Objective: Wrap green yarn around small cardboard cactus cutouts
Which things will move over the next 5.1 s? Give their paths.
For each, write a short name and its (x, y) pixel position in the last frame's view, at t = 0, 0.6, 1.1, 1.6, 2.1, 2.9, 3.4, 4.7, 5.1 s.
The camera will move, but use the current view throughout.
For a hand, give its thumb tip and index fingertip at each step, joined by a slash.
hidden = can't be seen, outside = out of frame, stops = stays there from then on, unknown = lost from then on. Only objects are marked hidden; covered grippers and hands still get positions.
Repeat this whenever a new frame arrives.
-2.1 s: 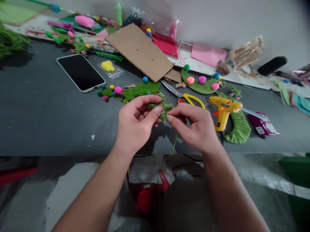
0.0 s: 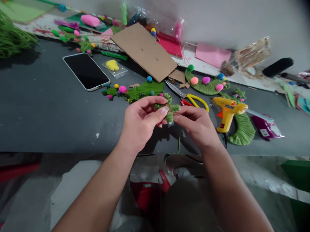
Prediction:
small yarn-wrapped cardboard cutout: (169, 110) (172, 119) (164, 113) (165, 107) (175, 120) (173, 118) (165, 109) (179, 108) (168, 106)
green yarn strand: (179, 143) (185, 140) (182, 148) (181, 145) (182, 143) (187, 141) (184, 147) (190, 147) (188, 145)
left hand: (170, 110)/(166, 103) (175, 119)/(172, 115) (170, 110)/(166, 107) (167, 106)/(163, 100) (176, 119)/(174, 113) (179, 120)/(175, 113) (172, 109)/(165, 102) (182, 113)/(177, 114) (173, 105)/(165, 105)
right hand: (172, 117)/(172, 118) (177, 107)/(178, 110) (171, 115)/(168, 118) (172, 115)/(171, 119) (172, 114)/(172, 115) (177, 101)/(180, 108) (170, 113)/(170, 119) (176, 115)/(179, 122) (174, 113)/(174, 119)

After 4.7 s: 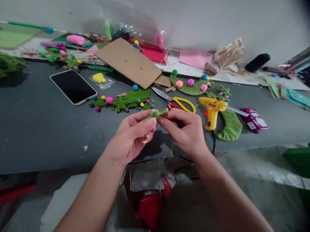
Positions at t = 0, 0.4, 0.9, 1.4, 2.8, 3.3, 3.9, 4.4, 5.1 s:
small yarn-wrapped cardboard cutout: (157, 114) (149, 112) (149, 113) (152, 113) (153, 120) (149, 104) (141, 88) (139, 83) (138, 85)
green yarn strand: (172, 150) (171, 148) (170, 147) (170, 147) (173, 149) (157, 134) (154, 127) stops
red and yellow handled scissors: (170, 99) (170, 99) (170, 99) (170, 99) (170, 99) (170, 100) (172, 104) (171, 106) (167, 108)
left hand: (157, 119)/(156, 120) (152, 111)/(146, 112) (151, 113)/(146, 112) (155, 119)/(146, 116) (153, 119)/(152, 117) (148, 104)/(148, 103) (143, 90)/(144, 89) (138, 84)/(140, 83) (137, 87)/(139, 85)
right hand: (156, 120)/(161, 127) (155, 119)/(157, 124) (154, 118)/(161, 127) (161, 117)/(160, 117) (158, 117)/(157, 118) (177, 107)/(177, 104) (179, 116)/(183, 112) (173, 114)/(179, 114) (169, 116)/(174, 115)

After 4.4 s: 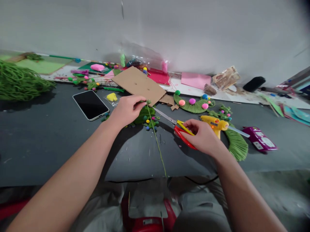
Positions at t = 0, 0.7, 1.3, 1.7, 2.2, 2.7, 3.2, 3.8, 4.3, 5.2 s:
small yarn-wrapped cardboard cutout: (146, 102) (145, 104) (145, 105) (146, 105) (147, 104) (152, 103) (152, 103) (151, 103) (152, 104) (144, 95)
green yarn strand: (157, 141) (156, 143) (156, 145) (156, 145) (156, 143) (160, 142) (159, 144) (159, 145) (159, 145) (162, 163)
red and yellow handled scissors: (175, 122) (171, 124) (166, 124) (166, 123) (168, 121) (173, 120) (175, 120) (176, 119) (171, 119) (173, 124)
left hand: (146, 104)/(148, 103) (144, 106)/(146, 104) (145, 106)/(147, 105) (144, 107)/(147, 105) (146, 104)/(149, 104) (149, 104)/(152, 103) (149, 104)/(152, 104) (149, 104)/(151, 103) (149, 105)/(152, 104) (143, 99)/(144, 94)
right hand: (177, 132)/(183, 131) (173, 133)/(178, 132) (171, 133)/(175, 132) (171, 132)/(175, 131) (173, 130)/(177, 128) (178, 128)/(182, 125) (181, 129)/(184, 125) (181, 129)/(184, 124) (176, 128)/(179, 124) (180, 134)/(182, 129)

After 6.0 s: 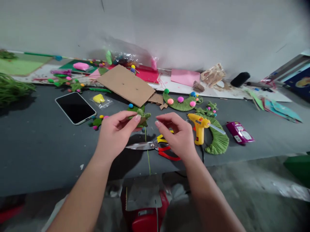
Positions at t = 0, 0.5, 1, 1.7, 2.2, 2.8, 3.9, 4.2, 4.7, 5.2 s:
small yarn-wrapped cardboard cutout: (141, 118) (140, 127) (144, 133) (155, 136) (157, 137) (155, 139) (153, 139) (152, 139) (156, 140) (159, 145)
left hand: (143, 118)/(142, 116) (143, 127)/(142, 127) (145, 133)/(144, 132) (153, 133)/(153, 133) (154, 136)/(154, 135) (152, 139)/(152, 136) (151, 138)/(150, 137) (150, 137)/(149, 136) (155, 140)/(154, 138) (157, 143)/(157, 142)
right hand: (158, 124)/(156, 121) (146, 128)/(143, 126) (150, 130)/(149, 133) (173, 125)/(175, 142) (178, 133)/(186, 144) (181, 134)/(186, 144) (170, 129)/(170, 129) (170, 130)/(170, 134) (193, 135)/(207, 150) (192, 129)/(193, 129)

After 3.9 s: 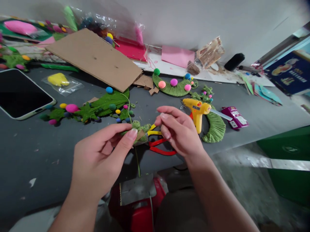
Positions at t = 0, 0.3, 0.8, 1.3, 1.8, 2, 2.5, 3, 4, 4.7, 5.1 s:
small yarn-wrapped cardboard cutout: (140, 133) (139, 132) (145, 134) (148, 140) (135, 132) (135, 132) (136, 133) (136, 133) (137, 127) (138, 127) (139, 130)
yellow hot glue gun: (197, 109) (197, 109) (197, 109) (198, 108) (184, 137) (181, 138) (181, 138) (180, 137) (191, 111) (191, 114) (191, 114)
left hand: (136, 132)/(135, 130) (135, 131)/(134, 130) (143, 134)/(141, 131) (145, 138)/(145, 137) (130, 127)/(129, 126) (132, 127)/(131, 127) (134, 128)/(132, 127) (133, 128)/(132, 127) (134, 132)/(134, 129) (133, 130)/(133, 127) (136, 134)/(135, 130)
right hand: (163, 117)/(163, 117) (162, 119)/(163, 125) (191, 123)/(207, 140) (189, 117)/(189, 117) (175, 139)/(170, 147) (171, 141)/(169, 152) (172, 142)/(171, 155) (171, 142)/(172, 155) (182, 113)/(183, 116) (175, 138)/(181, 139) (147, 137)/(147, 135)

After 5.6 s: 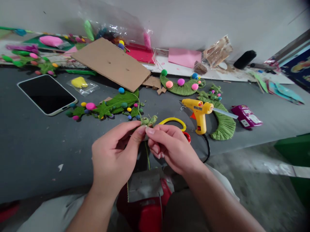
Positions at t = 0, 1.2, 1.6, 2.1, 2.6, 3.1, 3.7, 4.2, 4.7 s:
small yarn-wrapped cardboard cutout: (148, 123) (151, 122) (151, 122) (151, 123) (151, 123) (152, 123) (150, 126) (150, 131) (151, 137)
left hand: (145, 126)/(144, 126) (148, 130)/(149, 125) (147, 131)/(148, 125) (147, 131)/(146, 125) (148, 130)/(147, 125) (148, 131)/(147, 125) (147, 130)/(145, 124) (145, 132)/(143, 126) (146, 136)/(144, 132)
right hand: (147, 130)/(152, 146) (154, 123)/(155, 145) (152, 125)/(156, 145) (152, 125)/(157, 146) (153, 125)/(157, 146) (153, 124)/(157, 147) (162, 123)/(164, 136) (167, 126)/(163, 121) (172, 125)/(164, 127)

